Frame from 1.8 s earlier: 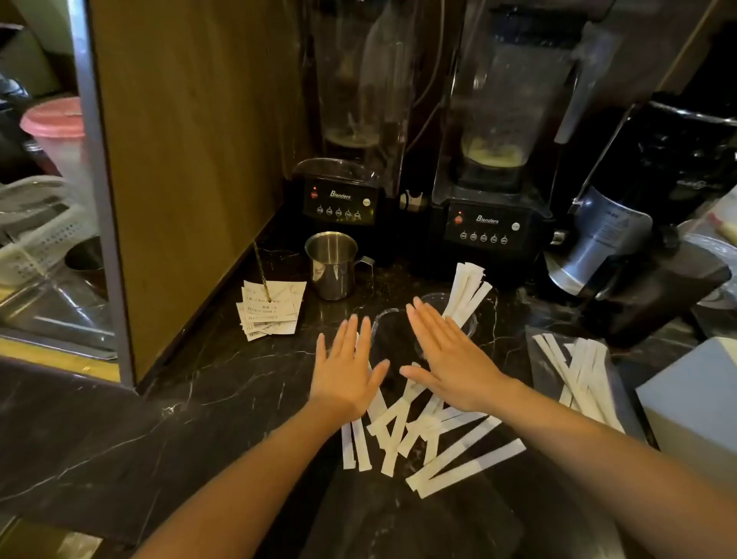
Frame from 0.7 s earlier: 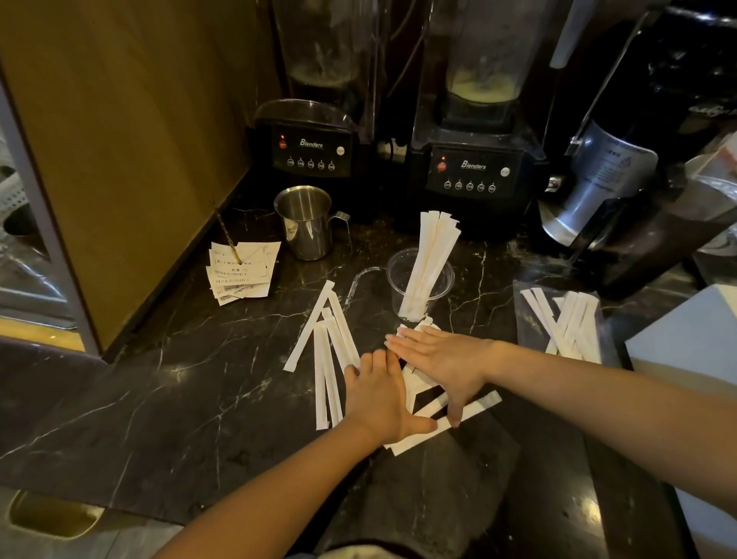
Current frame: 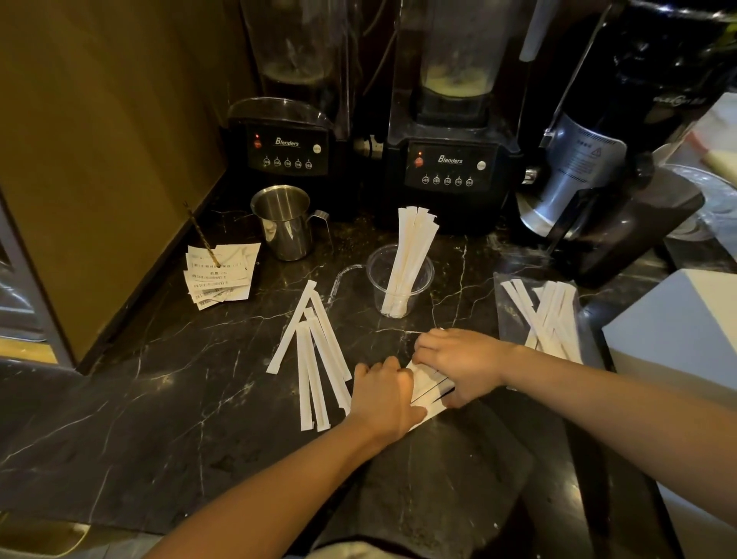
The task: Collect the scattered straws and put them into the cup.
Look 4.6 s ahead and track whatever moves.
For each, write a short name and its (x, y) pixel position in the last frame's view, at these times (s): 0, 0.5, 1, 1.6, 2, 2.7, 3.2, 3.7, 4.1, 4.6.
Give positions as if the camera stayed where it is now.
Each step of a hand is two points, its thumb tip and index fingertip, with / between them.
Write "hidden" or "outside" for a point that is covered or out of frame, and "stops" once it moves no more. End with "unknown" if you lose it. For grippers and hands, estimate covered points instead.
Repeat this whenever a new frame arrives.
large bunch of paper-wrapped straws: (424, 390) (439, 399) (446, 400) (447, 345) (443, 306) (411, 330) (387, 312) (239, 302) (188, 324) (199, 321)
left hand: (423, 402)/(404, 375) (428, 405)/(419, 384) (431, 403)/(426, 390) (467, 352)/(470, 356) (469, 312)/(470, 319) (430, 333)/(440, 328) (411, 315)/(419, 313) (288, 274)/(283, 293) (245, 292)/(227, 311) (257, 297)/(231, 315)
right hand: (436, 399)/(408, 357) (450, 401)/(430, 376) (449, 398)/(437, 380) (455, 357)/(446, 337) (447, 271)/(471, 205) (412, 304)/(404, 278) (383, 289)/(373, 267) (307, 265)/(331, 254) (270, 330)/(334, 306) (288, 346)/(334, 316)

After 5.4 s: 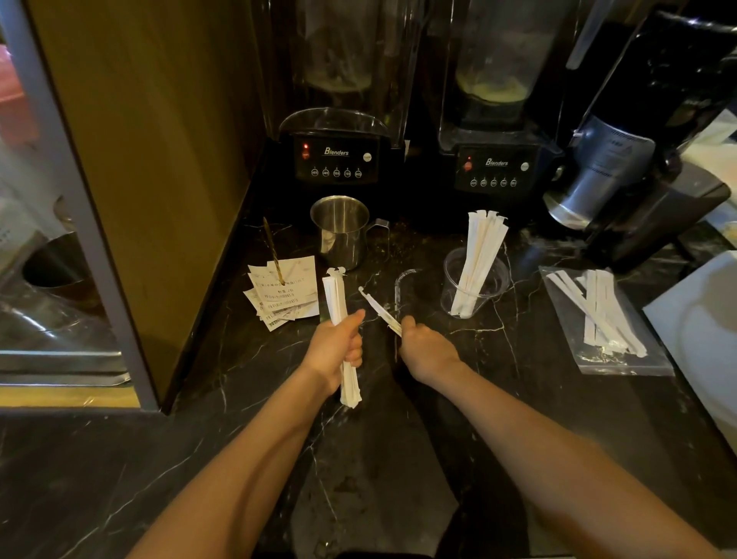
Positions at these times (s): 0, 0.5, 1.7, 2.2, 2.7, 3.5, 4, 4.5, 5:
large bunch of paper-wrapped straws: (342, 338) (384, 312) (437, 301) (445, 293) (436, 307) (467, 260) (502, 219) (478, 262) (481, 261)
small bunch of paper-wrapped straws: (394, 325) (457, 287) (465, 279) (470, 276) (454, 302) (491, 255) (523, 214) (496, 258) hidden
left hand: (365, 312)/(351, 332) (410, 285)/(402, 311) (463, 291)/(475, 282) (454, 307)/(453, 287) (439, 309)/(441, 302) (479, 274)/(494, 245) (515, 229)/(515, 202) (490, 238)/(476, 201) (478, 236)/(480, 206)
right hand: (407, 341)/(404, 330) (437, 269)/(431, 278) (439, 276)/(435, 266) (429, 276)/(434, 251) (421, 299)/(423, 281) (453, 233)/(436, 225) (495, 191)/(480, 181) (484, 230)/(482, 205) (476, 247)/(479, 211)

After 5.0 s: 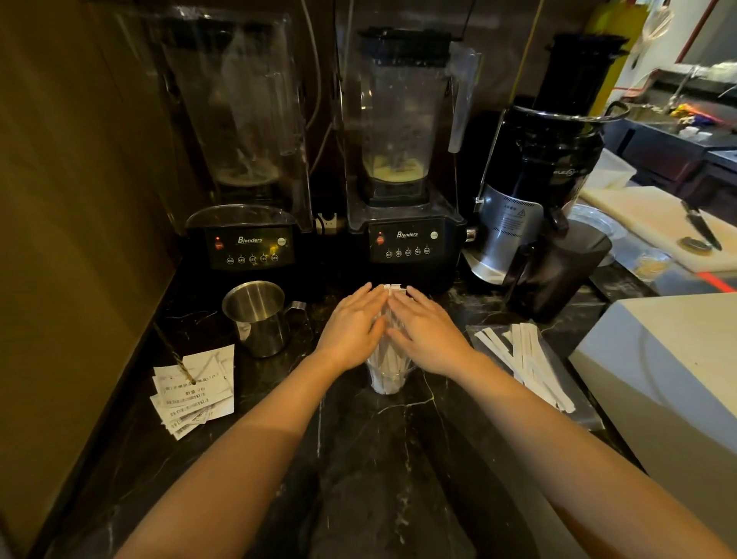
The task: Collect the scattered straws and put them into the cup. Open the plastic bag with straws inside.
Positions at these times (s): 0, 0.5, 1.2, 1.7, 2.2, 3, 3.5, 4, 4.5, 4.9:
clear plastic zip bag: (533, 372) (533, 372) (533, 372) (533, 372) (534, 378) (582, 351) (539, 379) (541, 392) (538, 391) (535, 376)
bundle of white wrapped straws: (531, 364) (531, 364) (531, 364) (531, 364) (532, 368) (530, 374) (529, 379) (531, 399) (530, 398) (524, 387)
left hand: (386, 311)/(386, 281) (390, 297)/(382, 255) (529, 342)/(527, 291) (543, 427)/(527, 382) (546, 425)/(535, 416) (566, 353)/(554, 348) (552, 312)/(559, 328) (556, 320)/(560, 342) (543, 328)/(552, 346) (533, 320)/(543, 342)
right hand: (385, 324)/(386, 286) (399, 308)/(415, 258) (535, 346)/(573, 303) (541, 414)/(572, 373) (541, 421)/(558, 385) (578, 335)/(599, 338) (542, 318)/(545, 333) (536, 334)/(547, 349) (535, 336)/(543, 356) (530, 327)/(538, 349)

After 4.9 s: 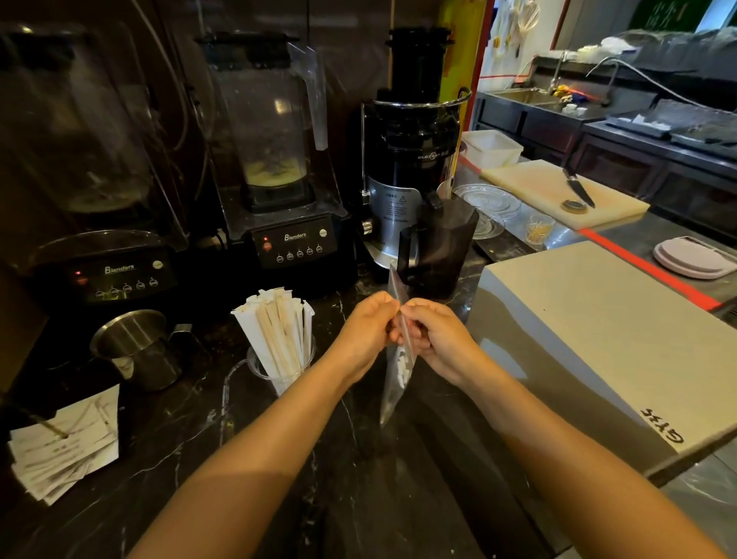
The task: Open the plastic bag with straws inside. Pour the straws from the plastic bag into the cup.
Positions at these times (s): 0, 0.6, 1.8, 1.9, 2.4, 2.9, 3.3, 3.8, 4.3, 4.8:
clear plastic zip bag: (398, 352) (397, 336) (416, 365) (415, 366) (369, 322) (268, 281) (256, 267) (248, 273) (252, 250) (247, 174)
bundle of white wrapped straws: (402, 363) (399, 341) (410, 361) (409, 359) (361, 296) (273, 265) (260, 259) (276, 331) (279, 341) (279, 341)
single paper-wrapped straw: hidden hidden hidden hidden hidden hidden hidden (244, 371) (218, 407) (218, 407)
left hand: (397, 299)/(403, 318) (370, 296)/(363, 303) (439, 317)/(425, 316) (441, 320)/(426, 319) (321, 274)/(366, 287) (267, 247)/(277, 237) (264, 250)/(256, 218) (255, 263)/(238, 225) (243, 231)/(251, 208) (220, 146)/(235, 126)
right hand: (397, 306)/(398, 325) (425, 306)/(437, 319) (415, 317)/(390, 322) (410, 319)/(387, 315) (372, 259)/(340, 263) (265, 235)/(251, 240) (252, 251)/(248, 213) (251, 265)/(260, 213) (261, 236)/(268, 183) (290, 197)/(283, 176)

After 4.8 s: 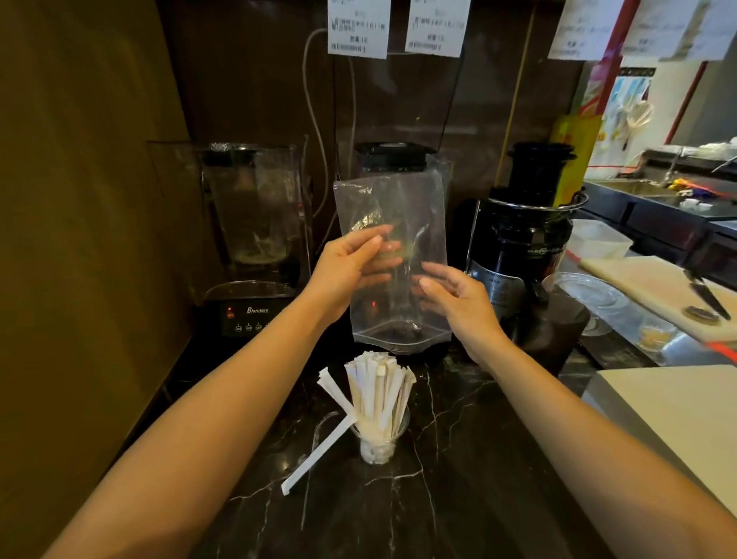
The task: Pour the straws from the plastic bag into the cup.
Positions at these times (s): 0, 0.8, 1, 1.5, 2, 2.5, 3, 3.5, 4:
clear plastic zip bag: (394, 260) (389, 318) (391, 334) (411, 328) (436, 331) (445, 324) (492, 383) (496, 451) (488, 451)
single paper-wrapped straw: (318, 454) (318, 454) (329, 441) (346, 390) (372, 394) hidden hidden hidden hidden
left hand: (377, 237)/(393, 225) (324, 427)/(318, 404) (336, 457)/(328, 437) (353, 381)/(357, 394) (379, 390)/(373, 409) (387, 348)/(390, 359) (474, 408)/(464, 369) (489, 490)/(478, 447) (498, 510)/(464, 449)
right hand: (421, 281)/(416, 262) (424, 325)/(408, 323) (424, 340)/(410, 338) (444, 338)/(430, 334) (469, 341)/(453, 336) (480, 335)/(462, 331) (520, 375)/(539, 362) (533, 454)/(518, 446) (511, 473)/(521, 439)

